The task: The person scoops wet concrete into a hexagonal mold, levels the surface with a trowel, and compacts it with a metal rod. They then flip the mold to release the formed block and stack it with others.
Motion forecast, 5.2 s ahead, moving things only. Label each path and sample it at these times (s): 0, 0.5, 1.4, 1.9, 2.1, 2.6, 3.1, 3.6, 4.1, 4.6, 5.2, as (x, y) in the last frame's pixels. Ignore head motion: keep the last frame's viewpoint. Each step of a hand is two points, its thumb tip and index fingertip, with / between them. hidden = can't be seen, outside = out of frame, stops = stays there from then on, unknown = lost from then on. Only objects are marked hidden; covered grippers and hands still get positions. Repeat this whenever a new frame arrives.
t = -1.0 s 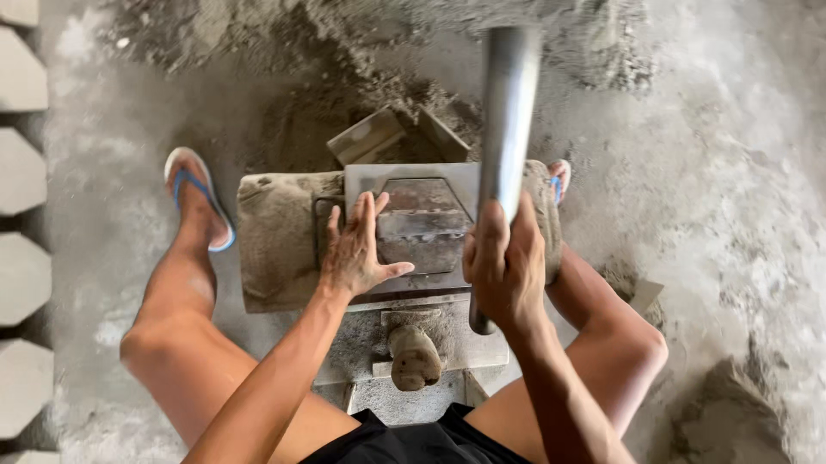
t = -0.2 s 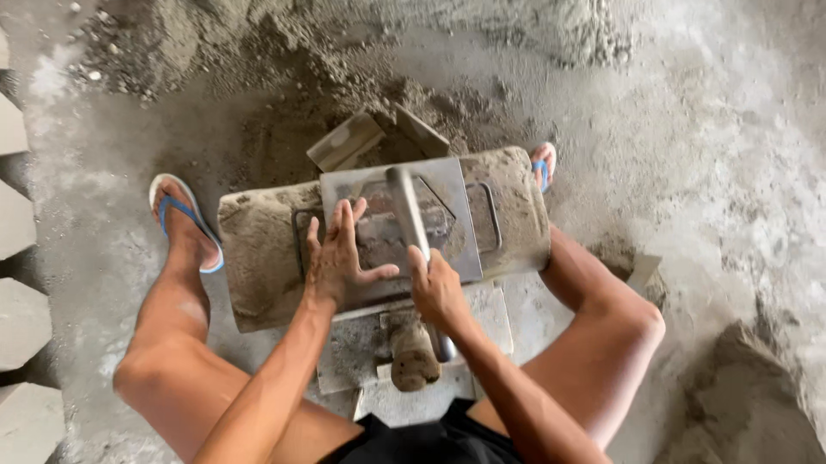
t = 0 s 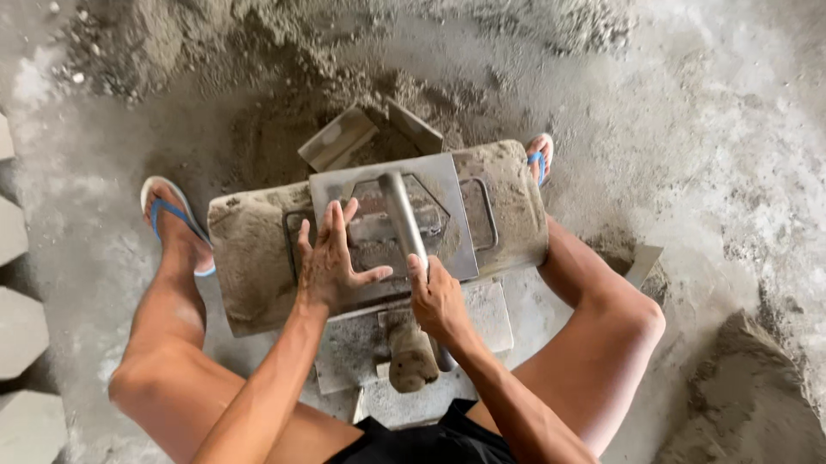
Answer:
metal rod: (416, 264) (536, 219) stops
square steel mold with side handles: (392, 229) (392, 229) (396, 265) (391, 228) (410, 317) (418, 360) (407, 333) stops
hexagonal metal press plate: (392, 224) (392, 224) (394, 254) (384, 219) (406, 313) (427, 402) (419, 381) (419, 381) (419, 395) (377, 366) (234, 284)
hexagonal concrete block: hidden hidden hidden hidden hidden (414, 346) (410, 329) stops
left hand: (393, 277)/(340, 206) (510, 204)/(510, 190) (286, 238)/(298, 256) (284, 211)/(293, 229) (301, 293)/(309, 314) (324, 347)/(335, 365) (346, 331)/(345, 348) (375, 268)/(380, 281) (421, 420)/(415, 379) (387, 390)/(376, 356) (258, 280)/(222, 277)
right hand: (406, 259)/(411, 287) (523, 214)/(538, 226) (469, 196)/(463, 192) (464, 180)/(460, 179) (482, 255)/(478, 255) (487, 311)/(484, 321) (463, 310)/(454, 293) (416, 181)/(409, 172) (439, 416)/(430, 383) (392, 371)/(386, 357) (265, 267)/(232, 255)

